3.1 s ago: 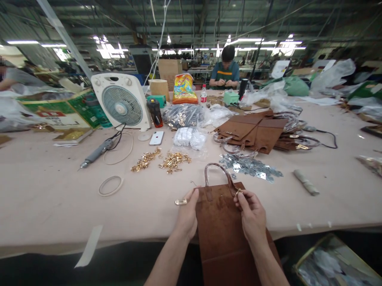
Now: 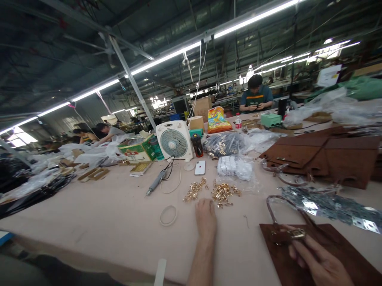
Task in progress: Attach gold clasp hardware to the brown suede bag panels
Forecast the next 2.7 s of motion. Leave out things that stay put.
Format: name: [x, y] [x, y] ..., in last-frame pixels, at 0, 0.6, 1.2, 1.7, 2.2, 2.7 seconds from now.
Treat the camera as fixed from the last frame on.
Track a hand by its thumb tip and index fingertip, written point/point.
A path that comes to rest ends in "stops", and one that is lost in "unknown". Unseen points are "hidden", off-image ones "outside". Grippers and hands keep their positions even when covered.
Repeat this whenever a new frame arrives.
small gold strap loop: hidden hidden [348, 254] [352, 257] [347, 251] [367, 252]
left hand: [212, 204]/[215, 203] [257, 212]/[247, 204] [371, 271]/[341, 246] [372, 271]/[339, 249] [368, 264]/[340, 245] [334, 233]/[341, 226]

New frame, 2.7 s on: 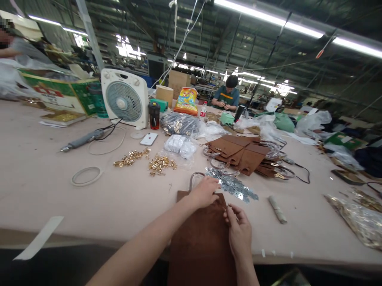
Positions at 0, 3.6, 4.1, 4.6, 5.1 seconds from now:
brown suede bag panel with handle: [201, 241] hidden hidden [185, 209] [187, 237]

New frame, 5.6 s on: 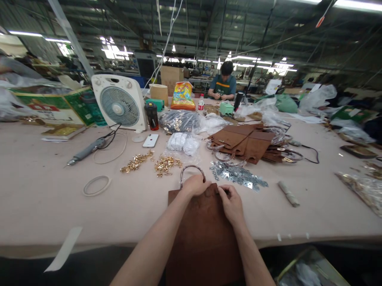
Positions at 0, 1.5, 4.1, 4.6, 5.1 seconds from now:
brown suede bag panel with handle: [202, 237] [201, 230] [193, 202] [197, 222] [197, 222]
small gold strap loop: [218, 190] [211, 188] stops
gold twist-lock clasp: hidden hidden hidden [115, 169] [125, 168]
left hand: [211, 182]/[204, 185] [207, 179]/[203, 185] [174, 193]/[168, 176] [117, 172]/[116, 164] [121, 171]/[125, 171]
right hand: [220, 187]/[220, 189] [212, 187]/[212, 187] unknown

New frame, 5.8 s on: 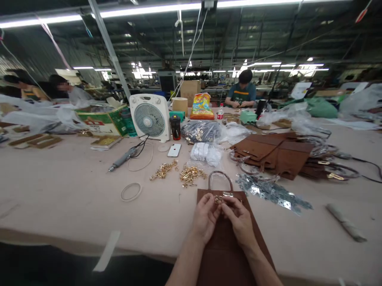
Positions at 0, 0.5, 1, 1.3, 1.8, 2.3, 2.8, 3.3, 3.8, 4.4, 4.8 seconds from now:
gold twist-lock clasp: [218, 201] [221, 200] [223, 200] [223, 200] [226, 204] [228, 204] [226, 204] [226, 204] [222, 210] [223, 209] [228, 242]
left hand: [215, 197]/[212, 196] [221, 201]/[217, 201] [223, 202]/[221, 198] [224, 203]/[223, 197] [224, 205]/[226, 200] [225, 205]/[227, 201] [226, 205]/[227, 201] [225, 207]/[227, 202] [220, 208]/[222, 208] [219, 206]/[221, 205] [227, 233]/[230, 232]
right hand: [224, 204]/[223, 198] [223, 205]/[222, 203] [226, 204]/[225, 200] [228, 203]/[226, 201] [231, 207]/[230, 207] [234, 204]/[231, 203] [232, 208]/[231, 206] [230, 209]/[230, 208] [225, 213]/[224, 213] [231, 205]/[225, 203] [227, 233]/[217, 229]

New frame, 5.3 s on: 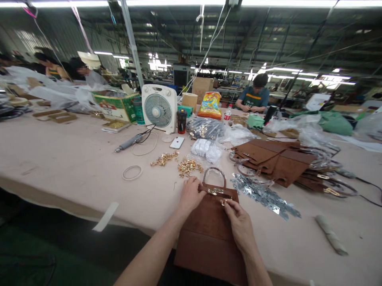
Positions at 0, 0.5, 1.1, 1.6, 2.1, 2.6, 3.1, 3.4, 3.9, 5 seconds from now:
small gold strap loop: [230, 197] [237, 193] hidden hidden hidden hidden hidden hidden hidden hidden
gold twist-lock clasp: [224, 203] [224, 206] [223, 187] [219, 189] [216, 189] stops
left hand: [205, 192]/[204, 188] [205, 184]/[212, 189] [198, 188]/[209, 188] [198, 187]/[213, 188] [198, 187]/[211, 188] [198, 189]/[210, 187] [199, 188]/[210, 189] stops
right hand: [226, 204]/[223, 200] [223, 207]/[221, 206] [225, 188]/[225, 186] [224, 189]/[222, 186] [220, 189]/[219, 187] [218, 188]/[216, 188] [216, 189]/[216, 190] [220, 188]/[218, 187] [220, 189]/[218, 189] [221, 199]/[215, 189]

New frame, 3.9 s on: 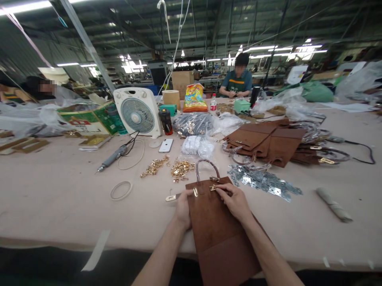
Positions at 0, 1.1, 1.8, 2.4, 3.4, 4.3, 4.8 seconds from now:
brown suede bag panel with handle: [218, 229] [219, 228] [218, 232] [209, 226] [224, 265] [241, 247] [280, 282]
small gold strap loop: [195, 191] [196, 190] [188, 199] [176, 208] [170, 228] hidden hidden
small gold strap loop: hidden hidden hidden hidden [271, 211] [269, 181] hidden
gold twist-lock clasp: [213, 188] [212, 187] [209, 193] [207, 191] [221, 219] [244, 200] hidden
left hand: [196, 190]/[208, 188] [194, 189]/[206, 188] [197, 200]/[198, 193] [173, 200]/[179, 192] [164, 215]/[166, 188] [227, 220]/[214, 189] unknown
right hand: [217, 188]/[215, 188] [220, 198]/[213, 189] [225, 213]/[219, 199] [232, 205]/[239, 181] [277, 219]/[256, 197] [240, 251]/[249, 216] unknown

